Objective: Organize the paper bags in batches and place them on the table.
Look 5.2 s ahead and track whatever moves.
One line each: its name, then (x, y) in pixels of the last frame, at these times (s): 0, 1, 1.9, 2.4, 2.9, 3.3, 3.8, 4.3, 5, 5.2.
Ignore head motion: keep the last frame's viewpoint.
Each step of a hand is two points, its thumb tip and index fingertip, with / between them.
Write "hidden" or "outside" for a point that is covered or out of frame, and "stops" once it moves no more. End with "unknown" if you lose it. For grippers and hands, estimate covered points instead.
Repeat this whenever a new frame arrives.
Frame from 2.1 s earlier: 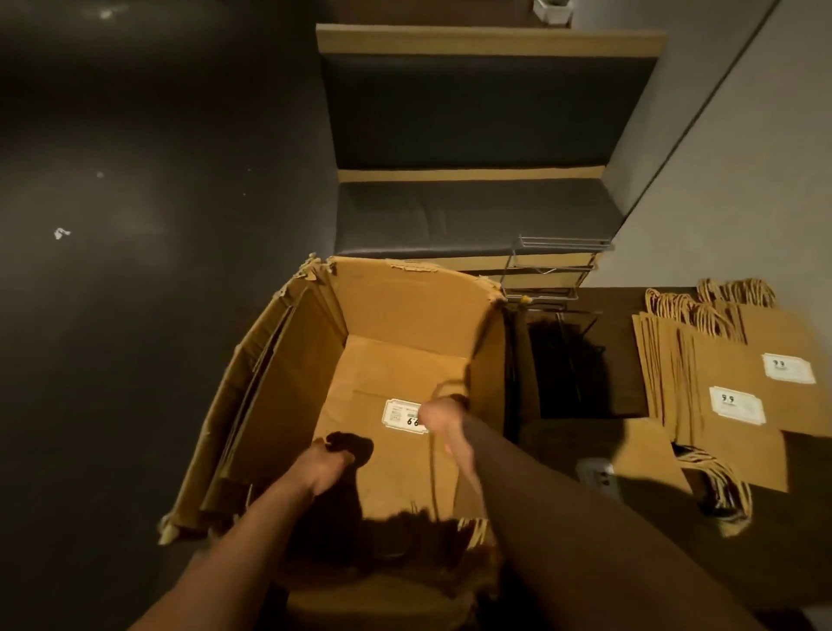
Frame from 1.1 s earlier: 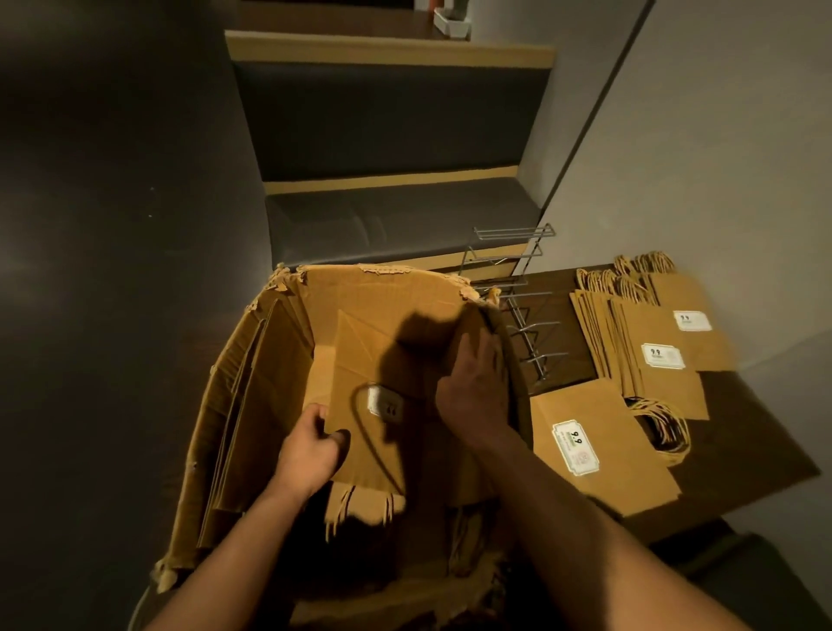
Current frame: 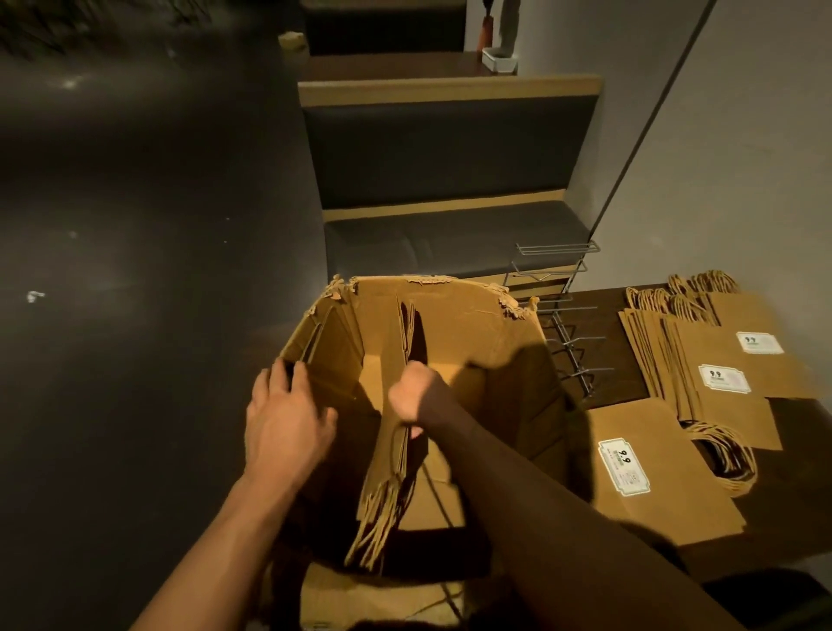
small batch of wide brown paper bags: (394, 423) (360, 418) (395, 397) (424, 364) (406, 349) (396, 390) (397, 414) (415, 414) (412, 416) (414, 410)
left hand: (334, 405)/(301, 355) (369, 432)/(367, 416) (370, 414)/(351, 386) (361, 338)/(334, 256) (401, 320)/(406, 317) (369, 394)/(369, 377) (338, 393)/(353, 385) (337, 401)/(348, 391) (345, 390)/(361, 382) (329, 384)/(350, 381)
right hand: (398, 389)/(399, 392) (412, 436)/(416, 437) (441, 370)/(442, 355) (428, 308)/(410, 289) (405, 277)/(394, 275) (452, 359)/(468, 353) (531, 331)/(525, 334) (526, 349)/(528, 350) (490, 368)/(487, 369) (501, 345)/(505, 347)

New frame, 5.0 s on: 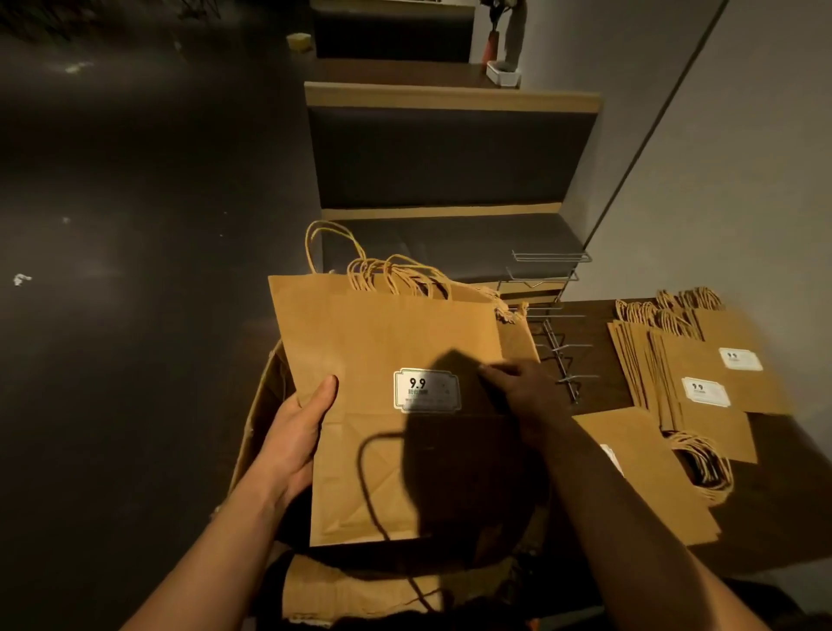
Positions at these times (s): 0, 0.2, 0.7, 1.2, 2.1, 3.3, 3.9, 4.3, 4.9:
small batch of wide brown paper bags: (403, 410) (406, 404) (405, 413) (418, 376) (401, 390) (424, 359) (596, 318) (670, 424) (631, 475)
left hand: (339, 380)/(355, 374) (323, 374)/(344, 372) (336, 377)/(345, 366) (308, 374)/(315, 355) (378, 394)/(367, 342) (382, 378)/(376, 349) (600, 293)/(605, 257) (674, 379)/(670, 358) (576, 451)/(536, 409)
right hand: (481, 367)/(478, 368) (493, 345)/(496, 347) (494, 362)/(484, 356) (534, 344)/(532, 342) (442, 366)/(440, 346) (478, 347)/(479, 338) (693, 319)/(690, 295) (768, 356)/(748, 360) (713, 461)/(712, 452)

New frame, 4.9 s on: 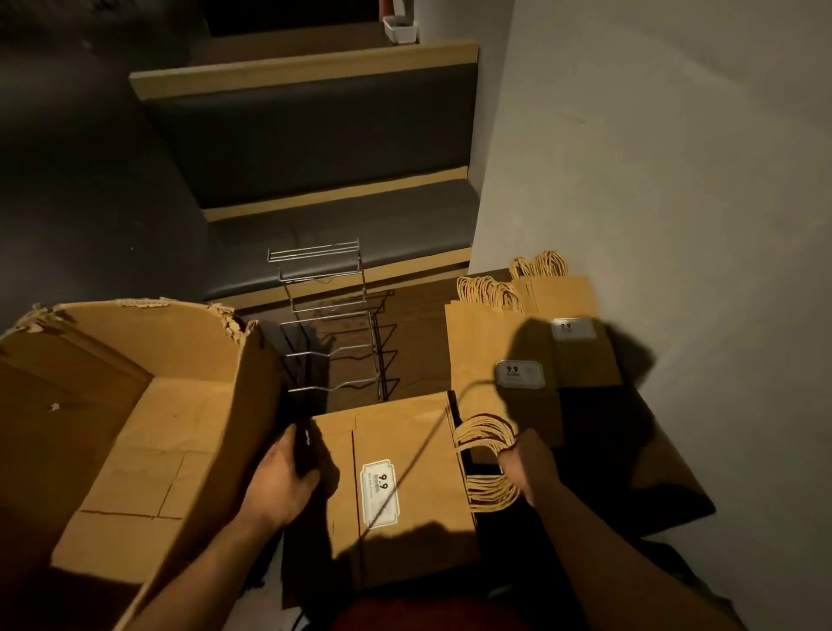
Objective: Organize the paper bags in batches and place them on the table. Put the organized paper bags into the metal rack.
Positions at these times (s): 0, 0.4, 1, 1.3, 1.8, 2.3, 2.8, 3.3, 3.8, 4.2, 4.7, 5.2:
small batch of wide brown paper bags: (397, 488) (381, 497) hidden hidden hidden hidden hidden hidden hidden hidden hidden hidden
thick stack of wide brown paper bags: (390, 505) (384, 491) (379, 509) (373, 500) (384, 476) (398, 480) (400, 502) (396, 503) (384, 513) (348, 471) (304, 314) (194, 202)
left hand: (320, 473)/(291, 429) (325, 478)/(299, 484) (328, 486)/(320, 490) (325, 494)/(322, 472) (317, 509)/(298, 435) (361, 533)/(364, 426) (373, 514)/(375, 461) (349, 523)/(359, 458) (353, 513)/(356, 460) (347, 490)/(329, 438) (351, 407)/(332, 358) (273, 331)/(251, 296)
right hand: (503, 456)/(510, 445) (467, 445)/(485, 448) (476, 482)/(477, 471) (497, 475)/(489, 463) (505, 481)/(496, 439) (506, 496)/(487, 431) (510, 473)/(500, 461) (496, 475)/(489, 457) (498, 480)/(486, 453) (485, 508)/(481, 452) (424, 417)/(435, 393) (369, 322)/(365, 266)

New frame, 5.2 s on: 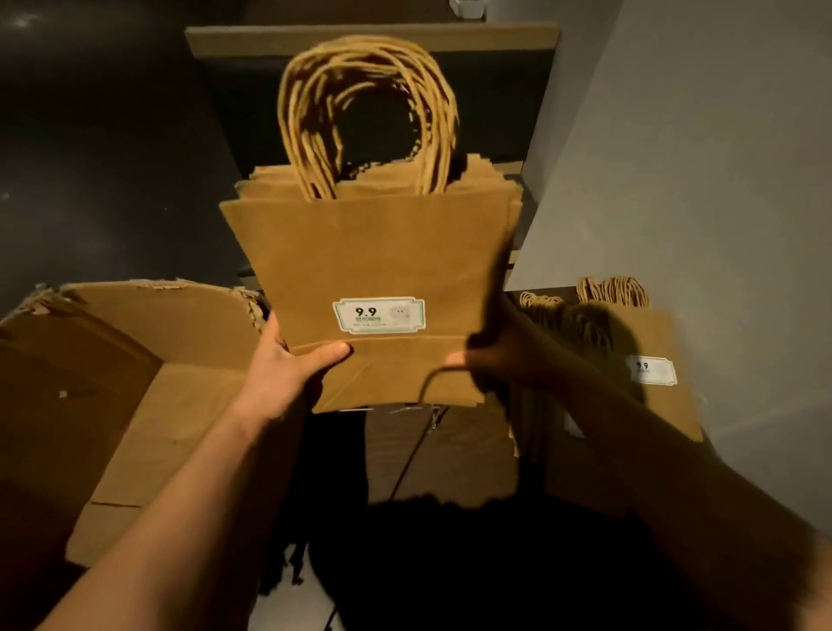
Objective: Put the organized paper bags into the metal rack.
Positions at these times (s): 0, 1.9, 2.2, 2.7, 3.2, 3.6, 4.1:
thick stack of wide brown paper bags: (383, 280) hidden hidden hidden (377, 298) (383, 289) (370, 295)

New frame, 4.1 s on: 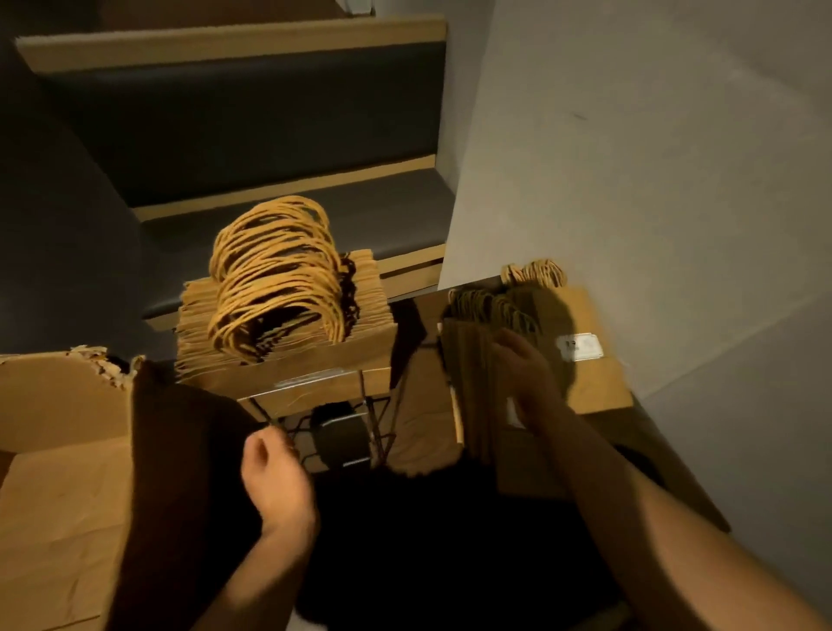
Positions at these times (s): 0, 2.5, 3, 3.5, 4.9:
thick stack of narrow brown paper bags: (491, 384) (492, 382) (476, 368) (457, 351) hidden
left hand: (269, 431)/(284, 429) (498, 440)/(447, 423) unknown
right hand: (490, 342)/(483, 329) (505, 440)/(504, 417) unknown

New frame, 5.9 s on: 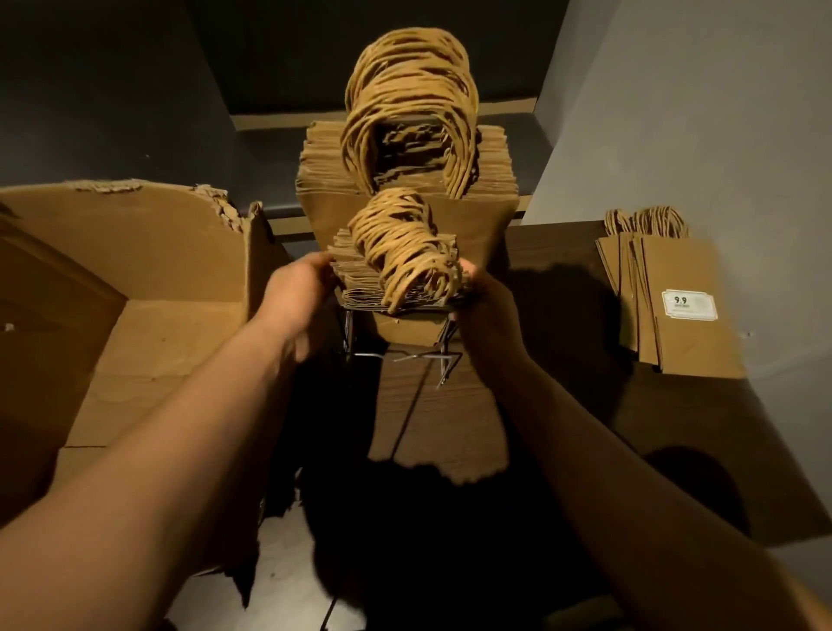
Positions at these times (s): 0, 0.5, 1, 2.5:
thick stack of narrow brown paper bags: (397, 273) (392, 280) (394, 273) (418, 280)
left hand: (342, 248)/(362, 255) (328, 235)/(360, 243) (322, 229)/(354, 244) (662, 225)/(637, 217)
right hand: (456, 285)/(439, 268) (447, 244)/(446, 243) (445, 252)/(445, 243) (721, 272)/(721, 269)

